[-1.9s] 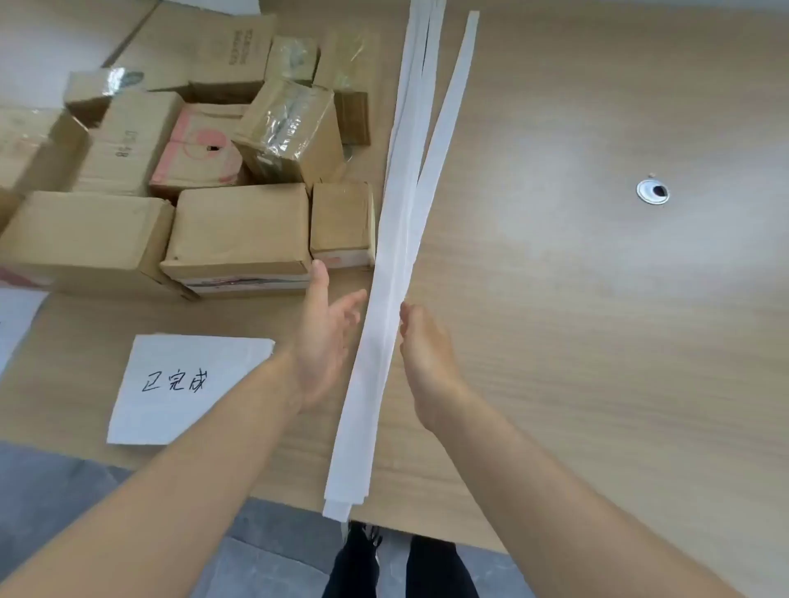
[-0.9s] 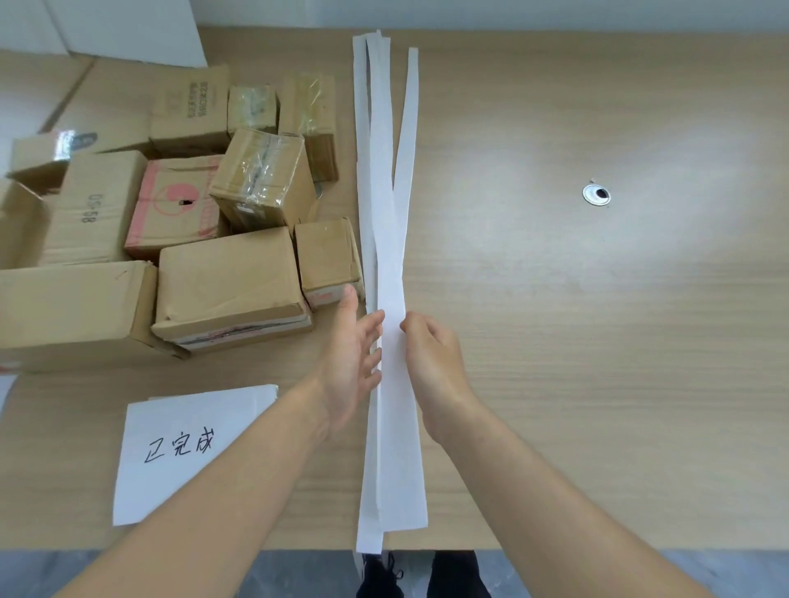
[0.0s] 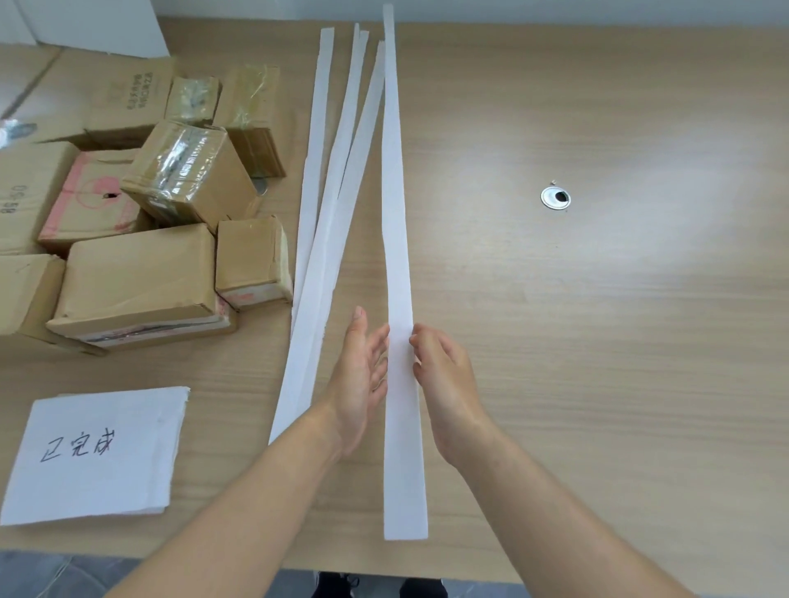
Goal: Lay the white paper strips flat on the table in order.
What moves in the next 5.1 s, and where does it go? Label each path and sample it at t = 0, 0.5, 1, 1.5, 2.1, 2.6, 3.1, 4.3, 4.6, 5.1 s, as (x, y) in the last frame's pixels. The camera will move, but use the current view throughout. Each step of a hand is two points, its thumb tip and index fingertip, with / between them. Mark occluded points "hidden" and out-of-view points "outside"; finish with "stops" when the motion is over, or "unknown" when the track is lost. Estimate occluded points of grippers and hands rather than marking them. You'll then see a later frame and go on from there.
white paper strip with a wide end: (397, 265) (415, 281) (416, 258) stops
white paper strip with a tapered end: (324, 253) (324, 253) (324, 253) (298, 268) (302, 265) (353, 216) (482, 210) (547, 266) stops
left hand: (362, 309)/(391, 325) (390, 330)/(412, 345) (360, 326)/(384, 335) (257, 325)/(295, 342) (250, 306)/(288, 315) (276, 261)/(321, 278) (456, 270)/(473, 282) (546, 330)/(546, 337) (467, 312)/(474, 320) (272, 305)/(307, 312)
right hand: (417, 345)/(391, 347) (431, 370)/(412, 372) (421, 353)/(414, 344) (288, 353)/(297, 343) (278, 333)/(299, 323) (311, 302)/(334, 286) (504, 311)/(497, 291) (598, 363)/(575, 373) (561, 332)/(536, 332) (355, 337)/(346, 348)

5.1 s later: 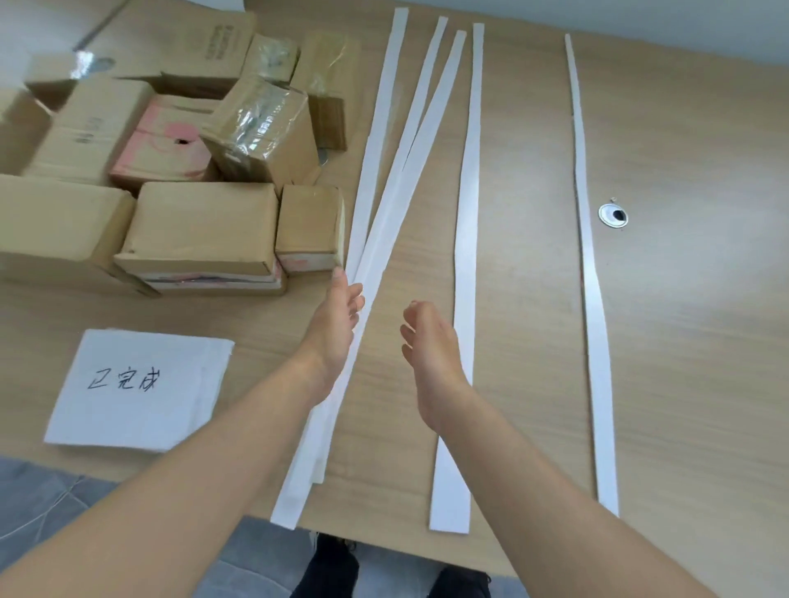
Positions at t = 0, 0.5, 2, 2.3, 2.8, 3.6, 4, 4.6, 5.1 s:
narrow white paper strip: (381, 234) (381, 234) (484, 208) (596, 217) (750, 260) (717, 309) (711, 303) stops
left hand: (339, 274)/(363, 287) (311, 292)/(343, 305) (446, 217)/(491, 261) (685, 284)/(693, 312) outside outside (773, 364)/(767, 378) (726, 317)/(722, 330) (402, 255)/(431, 276)
right hand: (414, 319)/(398, 329) (338, 337)/(321, 347) (509, 329)/(500, 289) (730, 387)/(682, 332) outside outside/(772, 399) outside/(758, 397) outside/(744, 345) (506, 314)/(478, 307)

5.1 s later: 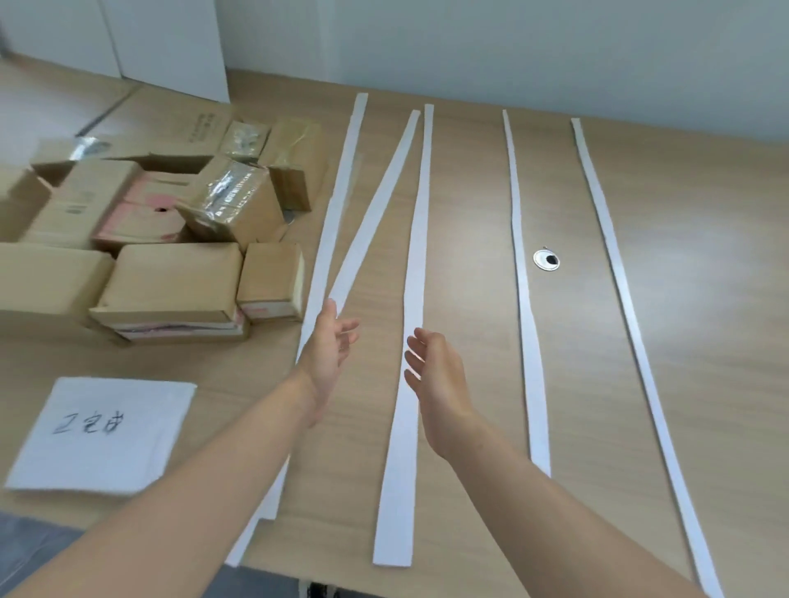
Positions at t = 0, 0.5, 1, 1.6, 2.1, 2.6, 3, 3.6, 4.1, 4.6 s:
straight white paper strip: (318, 284) (318, 284) (324, 286) (316, 284) (320, 258) (485, 173) (761, 202) outside outside (787, 355)
left hand: (331, 300)/(364, 317) (270, 322)/(303, 339) (276, 312)/(303, 331) (263, 301)/(296, 315) (240, 247)/(291, 273) (428, 168)/(489, 231) outside outside outside outside
right hand: (423, 347)/(403, 343) (304, 346)/(308, 341) (301, 344)/(317, 334) (301, 332)/(307, 325) (291, 304)/(297, 286) (518, 304)/(477, 263) outside outside outside outside

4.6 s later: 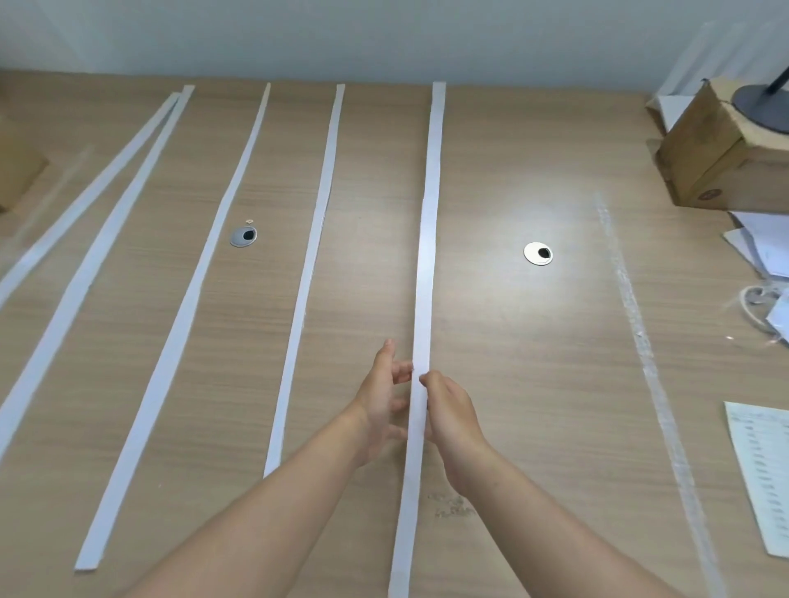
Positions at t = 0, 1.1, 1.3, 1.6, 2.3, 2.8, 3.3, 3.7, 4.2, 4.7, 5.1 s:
long white paper strip: (15, 277) (15, 277) (15, 277) (15, 277) (15, 277) (15, 277) outside outside outside outside outside
left hand: (390, 343)/(426, 370) (331, 324)/(369, 345) (209, 304)/(272, 322) outside outside outside outside outside outside unknown
right hand: (424, 380)/(401, 382) (408, 356)/(401, 376) (307, 334)/(294, 350) (15, 356)/(20, 380) outside outside outside outside outside outside unknown

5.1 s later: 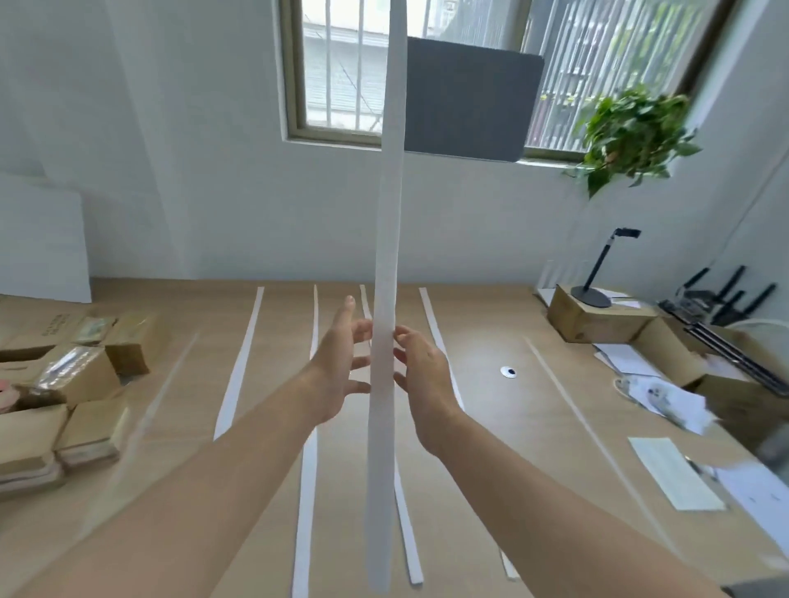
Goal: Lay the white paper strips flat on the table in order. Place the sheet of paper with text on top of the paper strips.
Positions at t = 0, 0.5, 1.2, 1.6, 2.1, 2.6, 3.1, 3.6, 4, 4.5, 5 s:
long white paper strip: (385, 296) (497, 310) (592, 338) (568, 362) (534, 395) (531, 407) (535, 409) (530, 404) stops
left hand: (350, 299)/(392, 326) (480, 310)/(511, 337) (603, 341)/(638, 359) (573, 363)/(596, 380) (535, 393)/(555, 407) (529, 401)/(545, 413) (536, 401)/(544, 412) (532, 376)/(534, 390) (519, 339)/(512, 350) (343, 425)/(340, 429) outside
right hand: (404, 339)/(378, 333) (520, 352)/(501, 340) (633, 369)/(615, 364) (602, 388)/(586, 384) (559, 409)/(545, 412) (550, 418)/(540, 423) (552, 412)/(539, 421) (560, 392)/(553, 396) (546, 350)/(528, 353) (426, 399)/(403, 405) (82, 530)/(80, 531)

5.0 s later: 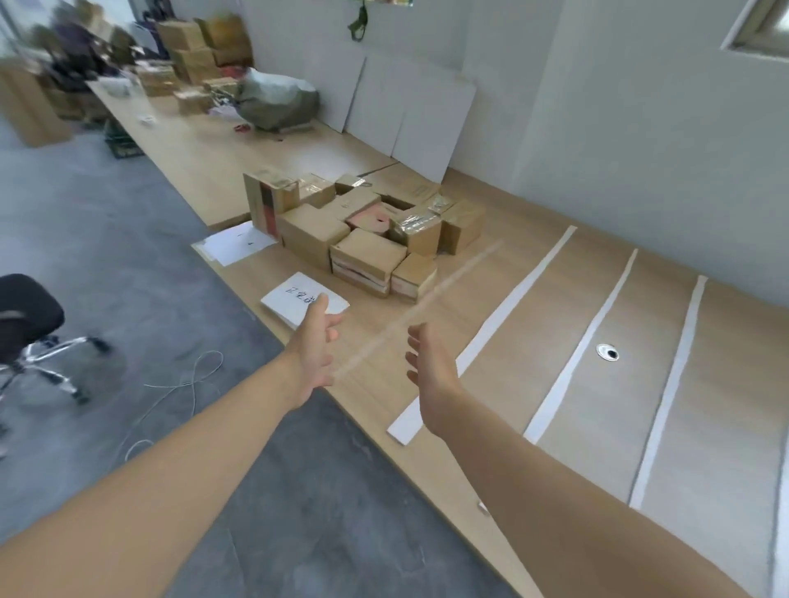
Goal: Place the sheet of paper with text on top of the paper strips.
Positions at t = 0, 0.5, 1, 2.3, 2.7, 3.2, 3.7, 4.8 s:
paper sheet with handwritten 已完成: (302, 300) (302, 300) (307, 309) (395, 227) (552, 300) (776, 368) outside outside
left hand: (322, 294)/(343, 315) (261, 256)/(280, 275) (282, 254)/(290, 280) (360, 166)/(370, 190) (515, 243)/(518, 260) (739, 294)/(736, 316) outside outside
right hand: (414, 327)/(405, 328) (334, 286)/(330, 298) (328, 287)/(321, 299) (420, 228)/(411, 230) (607, 332)/(589, 323) outside outside outside

